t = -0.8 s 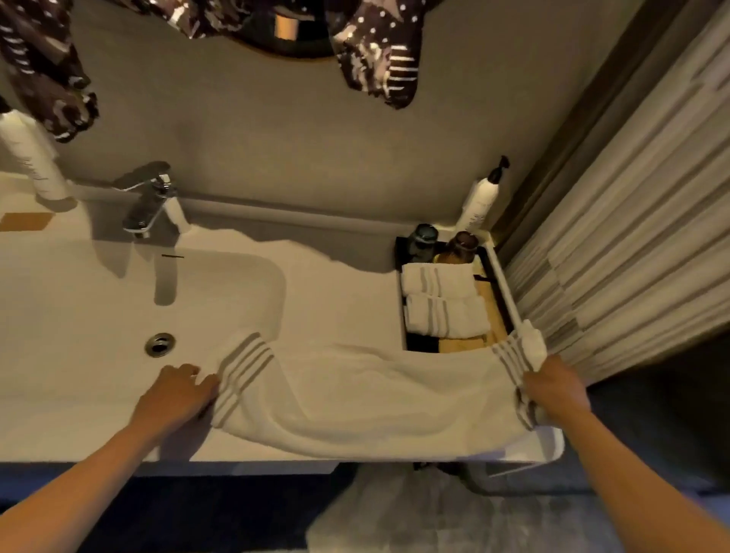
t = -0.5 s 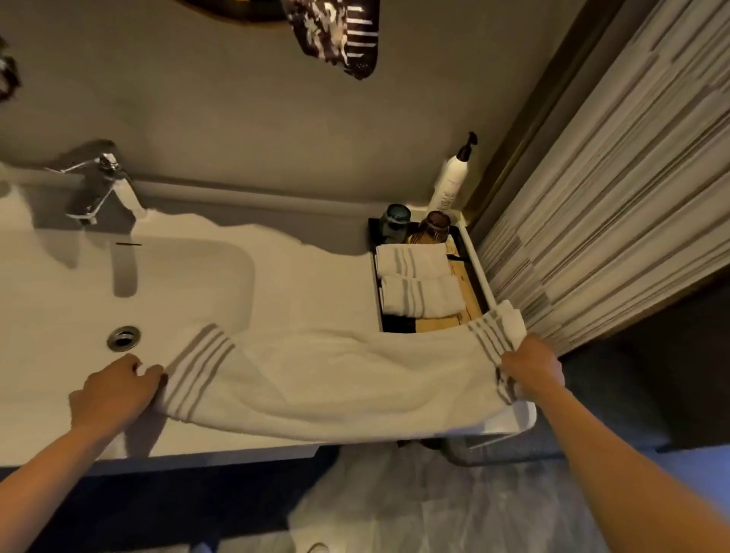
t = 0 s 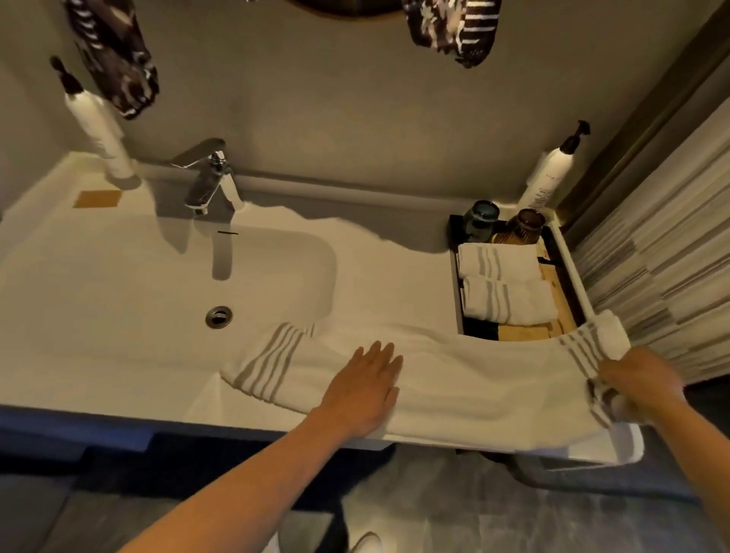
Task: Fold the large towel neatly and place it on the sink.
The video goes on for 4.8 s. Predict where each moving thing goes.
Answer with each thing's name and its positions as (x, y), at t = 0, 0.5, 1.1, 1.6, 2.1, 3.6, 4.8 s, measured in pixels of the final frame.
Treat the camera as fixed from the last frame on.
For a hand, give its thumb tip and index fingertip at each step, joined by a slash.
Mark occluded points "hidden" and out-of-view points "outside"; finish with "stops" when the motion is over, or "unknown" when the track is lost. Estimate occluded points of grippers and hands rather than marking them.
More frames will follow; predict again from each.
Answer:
large white towel with gray stripes: (428, 385) (314, 373) (352, 374) (381, 359) (359, 371) (356, 375) (375, 372)
left hand: (394, 385)/(397, 353) (243, 336)/(224, 344) (292, 349)/(270, 348) (325, 350)/(329, 340) (272, 357)/(286, 362) (327, 385)/(324, 348) (294, 351)/(291, 347)
right hand: (599, 366)/(612, 377) (311, 322)/(323, 322) (289, 367)/(307, 345) (352, 386)/(349, 367) (278, 398)/(278, 374) (400, 388)/(416, 354) (462, 399)/(454, 396)

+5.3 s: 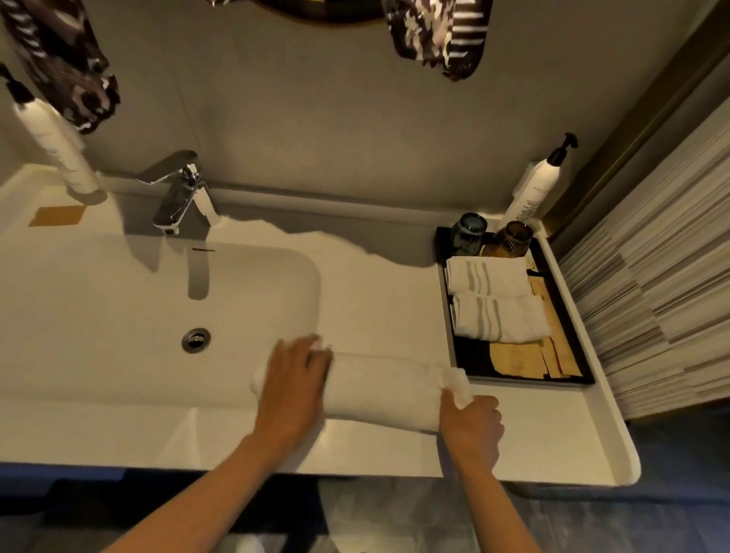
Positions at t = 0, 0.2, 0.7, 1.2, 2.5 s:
large white towel with gray stripes: (365, 389) (372, 397) (376, 389) (371, 381) (280, 222)
left hand: (317, 386)/(328, 356) (375, 437)/(377, 397) (329, 391)/(340, 392) (358, 367)/(334, 353) (251, 198)/(233, 204)
right hand: (447, 390)/(471, 408) (463, 396)/(473, 410) (335, 376)/(352, 367) (387, 386)/(400, 352) (298, 213)/(335, 209)

